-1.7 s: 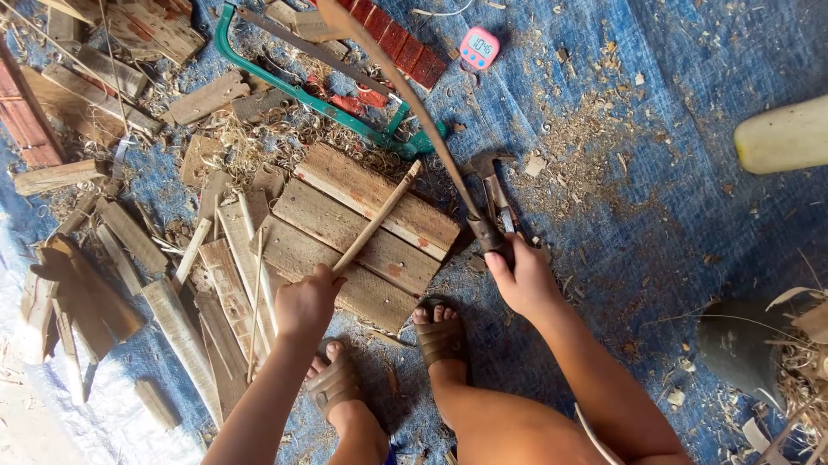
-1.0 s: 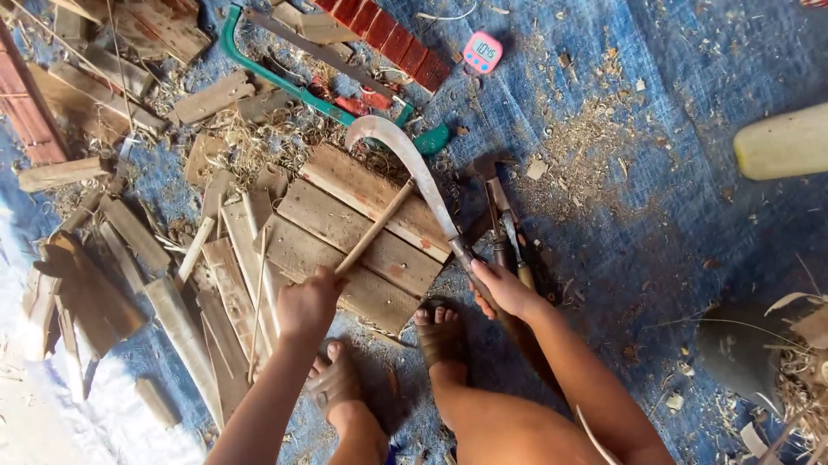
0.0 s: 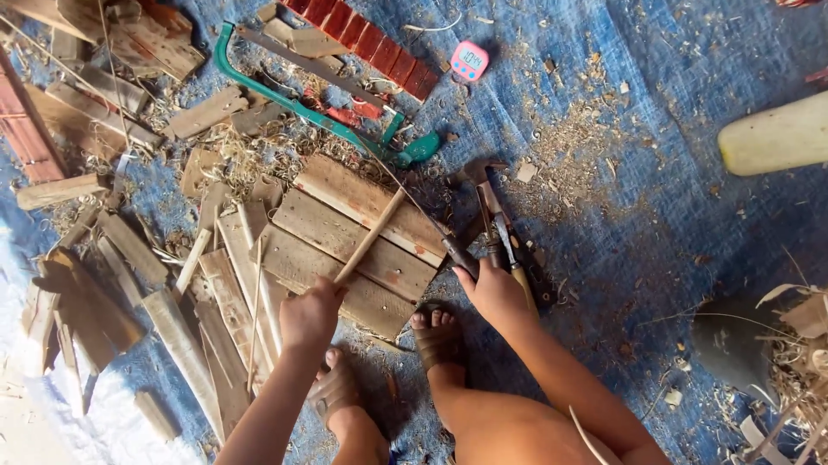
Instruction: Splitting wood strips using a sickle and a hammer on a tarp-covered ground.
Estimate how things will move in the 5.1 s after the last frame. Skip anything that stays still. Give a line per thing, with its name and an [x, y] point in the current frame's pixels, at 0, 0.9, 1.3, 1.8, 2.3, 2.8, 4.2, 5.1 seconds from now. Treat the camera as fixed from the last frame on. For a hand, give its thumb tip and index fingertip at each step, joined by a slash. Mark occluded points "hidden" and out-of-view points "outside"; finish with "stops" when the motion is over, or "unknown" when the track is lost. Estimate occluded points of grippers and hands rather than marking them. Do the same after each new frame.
right hand: [458, 273]/[483, 275] [459, 267]/[485, 268] [466, 270]/[469, 291] [460, 268]/[480, 282] [459, 266]/[461, 292] [467, 267]/[482, 281] stops

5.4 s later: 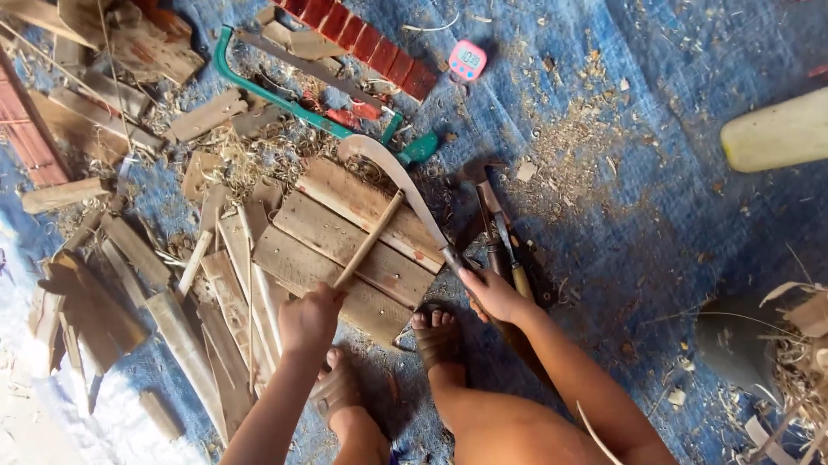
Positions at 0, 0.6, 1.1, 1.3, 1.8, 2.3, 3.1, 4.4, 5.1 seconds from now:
curved sickle with dark handle: [423, 213] [427, 210] [427, 209] [424, 210] [422, 209] [427, 157] [419, 169] [431, 228] [432, 226]
flat light-brown wood strip: [369, 240] [372, 237] [370, 241] [370, 241] [369, 239] [373, 230] [372, 232] [373, 262] [366, 259]
left hand: [348, 298]/[326, 305] [345, 293]/[326, 303] [346, 297]/[327, 304] [346, 297]/[325, 303] [345, 295]/[325, 301] [344, 294]/[324, 300] [343, 295]/[323, 300] [366, 321]/[328, 314] [350, 316]/[315, 304]
right hand: [462, 271]/[468, 300] [461, 267]/[478, 283] [464, 265]/[468, 298] [460, 270]/[465, 294] [456, 266]/[454, 299] [473, 263]/[477, 263] [472, 262]/[476, 266] [473, 291]/[477, 301] [475, 294]/[480, 309]

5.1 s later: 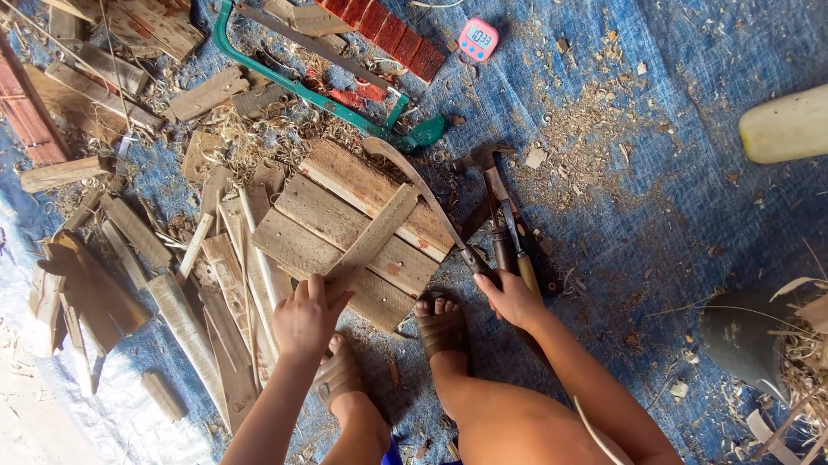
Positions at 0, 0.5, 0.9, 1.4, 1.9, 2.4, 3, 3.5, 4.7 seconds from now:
curved sickle with dark handle: [437, 209] [437, 204] [434, 202] [431, 200] [460, 129] [428, 200] [429, 161] [427, 203] [415, 153]
flat light-brown wood strip: [370, 242] [373, 232] [373, 235] [378, 235] [375, 231] [366, 227] [367, 224] [367, 231] [364, 231]
left hand: [353, 299]/[318, 287] [344, 290]/[324, 287] [344, 292]/[325, 288] [343, 290]/[327, 287] [342, 290]/[323, 293] [341, 287]/[319, 286] [340, 285]/[317, 286] [333, 285]/[315, 282] [337, 294]/[317, 294]
right hand: [480, 279]/[484, 294] [479, 273]/[482, 286] [475, 272]/[486, 274] [470, 264]/[479, 273] [496, 259]/[489, 260] [473, 261]/[482, 283] [473, 258]/[482, 266] [468, 271]/[471, 284] [470, 248]/[482, 244]

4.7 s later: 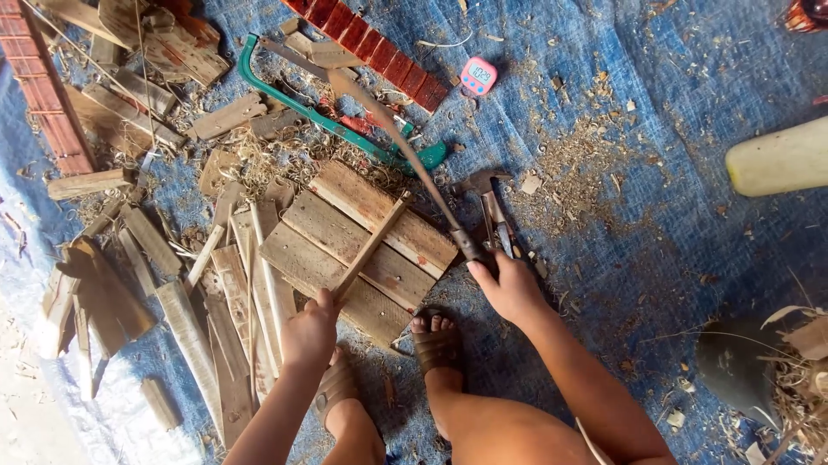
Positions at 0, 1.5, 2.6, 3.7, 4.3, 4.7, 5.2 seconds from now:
curved sickle with dark handle: [422, 174] [421, 221] [428, 222] [427, 220] [428, 198] [434, 220] [431, 214]
left hand: [342, 307]/[322, 306] [329, 303]/[316, 304] [346, 306]/[315, 280] [346, 303]/[326, 297] [345, 303]/[329, 297] stops
right hand: [472, 266]/[483, 263] [467, 278]/[479, 307] [470, 284]/[469, 314] [460, 274]/[477, 294] [472, 274]/[477, 295] [470, 281]/[484, 300] [473, 277]/[482, 300]

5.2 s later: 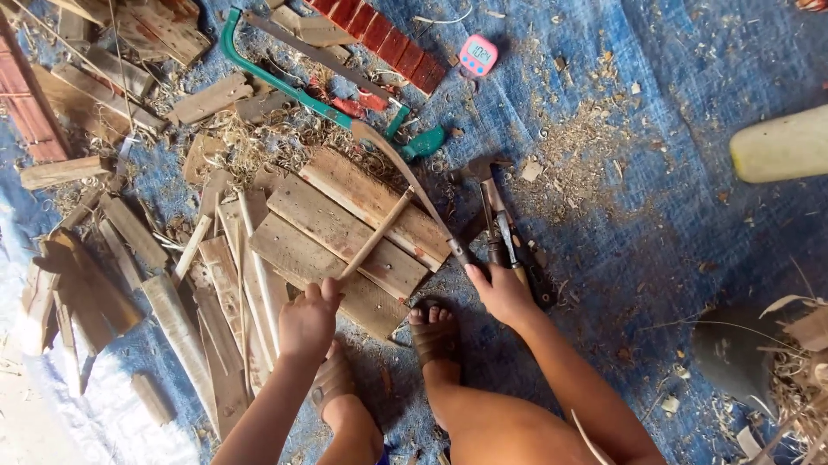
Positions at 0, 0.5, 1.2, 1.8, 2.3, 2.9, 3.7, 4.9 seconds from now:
curved sickle with dark handle: [427, 203] [430, 213] [438, 151] [426, 203] [422, 193] [422, 204] [429, 150] [428, 209]
flat light-brown wood strip: [374, 238] [375, 240] [372, 234] [368, 234] [370, 232] [372, 237] [373, 232] [358, 251]
left hand: [343, 298]/[327, 292] [342, 295]/[327, 292] [335, 293]/[321, 293] [340, 294]/[325, 290] [342, 294]/[325, 291] [345, 297]/[329, 294] [341, 299]/[323, 295] [346, 318]/[304, 284]
right hand: [471, 266]/[480, 290] [466, 271]/[484, 289] [484, 262]/[482, 268] [474, 266]/[480, 293] [468, 259]/[471, 285] [466, 264]/[477, 294] [484, 258]/[483, 265] [467, 266]/[468, 288]

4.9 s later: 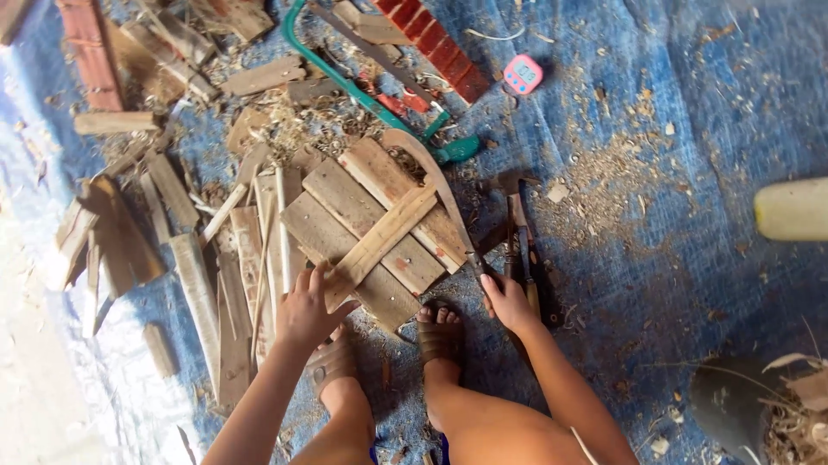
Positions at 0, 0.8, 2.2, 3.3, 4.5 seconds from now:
curved sickle with dark handle: [453, 213] [445, 185] [444, 192] [438, 222] [385, 225]
long pale wood slat: [269, 245] [269, 245] [258, 251] [343, 221] [351, 221]
left hand: [357, 305]/[322, 265] [282, 403]/[269, 403] [284, 331]/[264, 332] [311, 214]/[284, 231] [316, 241]/[284, 258]
right hand: [482, 275]/[480, 297] [476, 261]/[479, 274] [469, 268]/[477, 293] [464, 283]/[467, 289] [448, 296]/[454, 286]

